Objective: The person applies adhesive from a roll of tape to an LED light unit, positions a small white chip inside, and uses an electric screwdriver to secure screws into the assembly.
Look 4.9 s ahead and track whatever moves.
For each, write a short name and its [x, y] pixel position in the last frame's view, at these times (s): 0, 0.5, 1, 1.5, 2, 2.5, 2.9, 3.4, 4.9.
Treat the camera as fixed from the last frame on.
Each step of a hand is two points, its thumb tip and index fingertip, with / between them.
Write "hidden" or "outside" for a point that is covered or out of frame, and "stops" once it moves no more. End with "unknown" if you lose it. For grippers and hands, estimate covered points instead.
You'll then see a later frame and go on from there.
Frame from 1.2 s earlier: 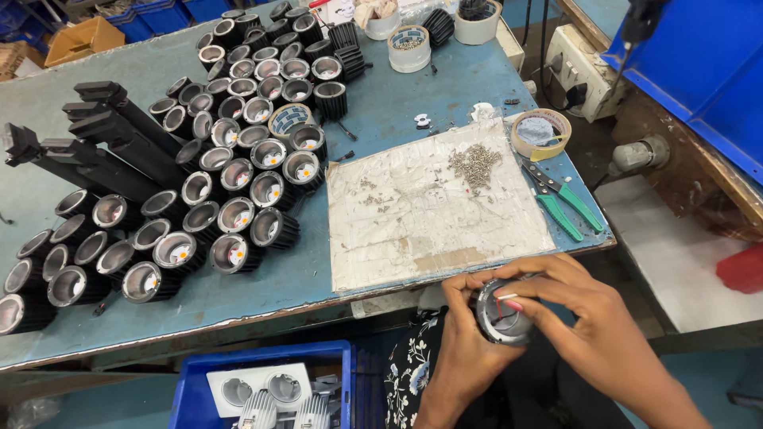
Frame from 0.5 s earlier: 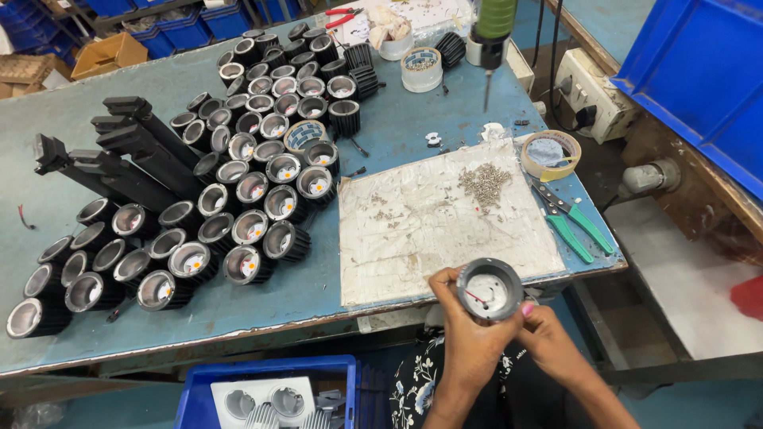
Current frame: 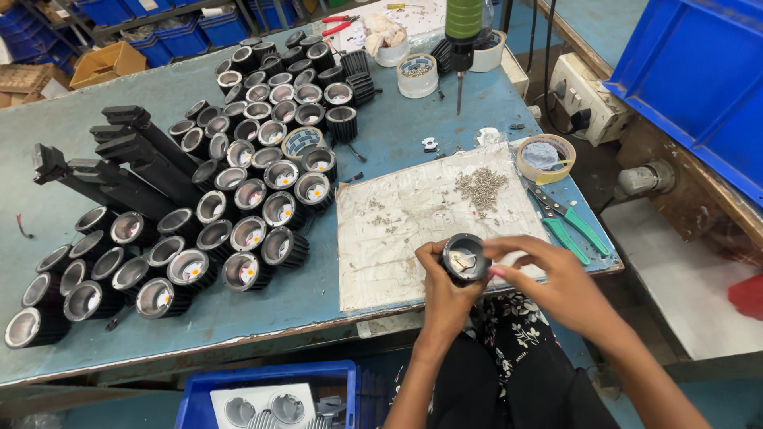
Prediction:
small white LED chip: [465, 260] [460, 250] [456, 256] [451, 248] [449, 250] [450, 249] [449, 248] [450, 249] [455, 250]
thin paste applicator stick: [559, 163] [559, 163] [559, 163] [559, 163] [555, 160] [540, 143] [526, 151] [539, 155] [566, 153]
left hand: [493, 270]/[447, 244] [477, 282]/[442, 237] [448, 257]/[454, 256] [441, 248]/[450, 254] [443, 250]/[450, 257] [443, 248]/[449, 254] [442, 248]/[448, 254] [443, 249]/[448, 255] [446, 253]/[453, 259]
right hand: [501, 270]/[492, 250] [467, 258]/[460, 234] [466, 260]/[463, 250] [464, 254]/[463, 249] [562, 162]/[565, 153] [549, 144]/[552, 141] [543, 160]/[541, 160] [560, 154]/[554, 154] [577, 146]/[587, 152]

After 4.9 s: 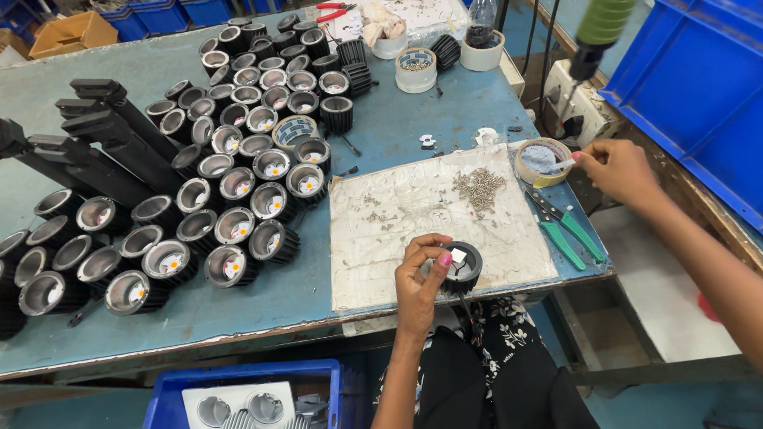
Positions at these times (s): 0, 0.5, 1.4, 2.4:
thin paste applicator stick: [566, 163] [565, 157] [487, 257] [487, 256]
left hand: [449, 257]/[454, 264] [454, 256]/[457, 259] [458, 268]/[462, 266] [461, 272]/[461, 266]
right hand: [575, 158]/[583, 164] [570, 157]/[569, 162] [506, 274]/[497, 257] [507, 259]/[494, 253]

